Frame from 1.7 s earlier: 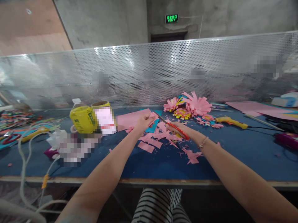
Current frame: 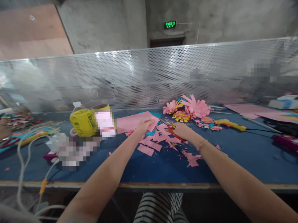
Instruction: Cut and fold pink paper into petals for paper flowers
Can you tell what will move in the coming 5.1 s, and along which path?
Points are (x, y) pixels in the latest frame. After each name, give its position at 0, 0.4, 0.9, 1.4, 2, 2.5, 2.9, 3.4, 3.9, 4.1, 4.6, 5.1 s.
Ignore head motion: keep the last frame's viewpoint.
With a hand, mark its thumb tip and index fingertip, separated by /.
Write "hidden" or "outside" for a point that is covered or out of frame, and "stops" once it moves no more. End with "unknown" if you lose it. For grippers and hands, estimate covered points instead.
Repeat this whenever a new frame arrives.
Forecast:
small pink paper piece: (153, 124) (157, 124) (161, 124) (162, 126) (154, 124) (152, 120) (153, 119) (153, 120) (154, 120) (153, 120) (155, 124) (161, 125)
right hand: (167, 129)/(172, 132) (170, 124)/(168, 123) (163, 124)/(164, 126) (164, 125)/(166, 128) (178, 136)/(178, 133) unknown

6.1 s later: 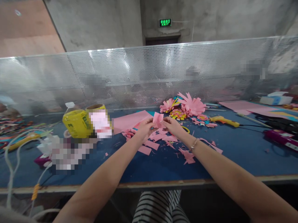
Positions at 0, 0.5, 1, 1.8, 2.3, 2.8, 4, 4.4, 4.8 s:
small pink paper piece: (158, 120) (159, 122) (159, 124) (159, 124) (158, 123) (158, 124) (159, 127) (159, 125) (158, 122)
left hand: (157, 125)/(158, 120) (156, 123)/(157, 120) (158, 125)/(158, 122) (158, 123)/(156, 121) (158, 123)/(155, 119) (160, 124)/(157, 121) (157, 123)/(156, 127) (155, 121)/(152, 126) (154, 119)/(152, 124)
right hand: (161, 122)/(161, 122) (162, 124)/(159, 121) (162, 125)/(160, 124) (162, 122)/(161, 119) (162, 122)/(161, 118) (162, 122)/(160, 120) (161, 123)/(161, 125) (167, 119)/(167, 121) (162, 122)/(162, 123)

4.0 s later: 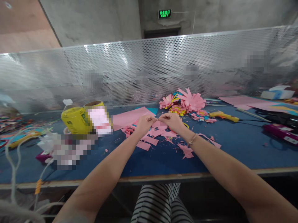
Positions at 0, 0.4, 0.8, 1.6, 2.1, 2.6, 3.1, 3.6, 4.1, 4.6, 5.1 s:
small pink paper piece: (157, 123) (158, 121) (156, 118) (158, 117) (160, 117) (156, 118) (157, 118) (157, 118) (159, 119) (157, 119) (156, 122)
left hand: (156, 119)/(155, 123) (153, 117)/(150, 122) (153, 115)/(150, 120) (154, 119)/(155, 118) (158, 120)/(159, 121) (157, 120)/(158, 117) (154, 120)/(152, 121) (152, 118)/(153, 118) (154, 118)/(153, 115) stops
right hand: (160, 119)/(160, 120) (166, 115)/(166, 117) (161, 118)/(161, 119) (160, 118)/(160, 117) (160, 119)/(161, 119) (162, 119)/(161, 117) (163, 119)/(163, 118) (164, 118)/(164, 119) (166, 116)/(163, 116) (163, 118)/(160, 116) (160, 120)/(159, 116)

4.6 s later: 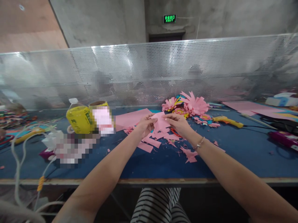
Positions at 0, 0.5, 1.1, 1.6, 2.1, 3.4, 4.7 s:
left hand: (158, 120)/(157, 115) (160, 121)/(159, 116) (160, 120)/(159, 116) (161, 121)/(161, 117) (161, 122)/(160, 117) (162, 120)/(161, 118) (163, 121)/(162, 120)
right hand: (166, 120)/(163, 118) (163, 123)/(162, 119) (165, 124)/(163, 120) (164, 125)/(165, 122) (164, 123)/(164, 121) (166, 119)/(164, 112) (166, 117)/(164, 114)

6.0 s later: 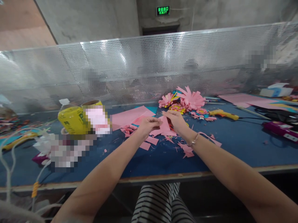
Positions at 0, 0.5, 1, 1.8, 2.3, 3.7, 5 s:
left hand: (163, 123)/(161, 122) (160, 121)/(158, 121) (161, 119)/(160, 121) (158, 117)/(158, 119) (159, 118)/(159, 117) stops
right hand: (163, 112)/(169, 119) (162, 114)/(161, 116) (161, 115)/(161, 118) (160, 116)/(163, 115) (160, 115)/(162, 115) (160, 115)/(160, 117) (159, 115)/(160, 117)

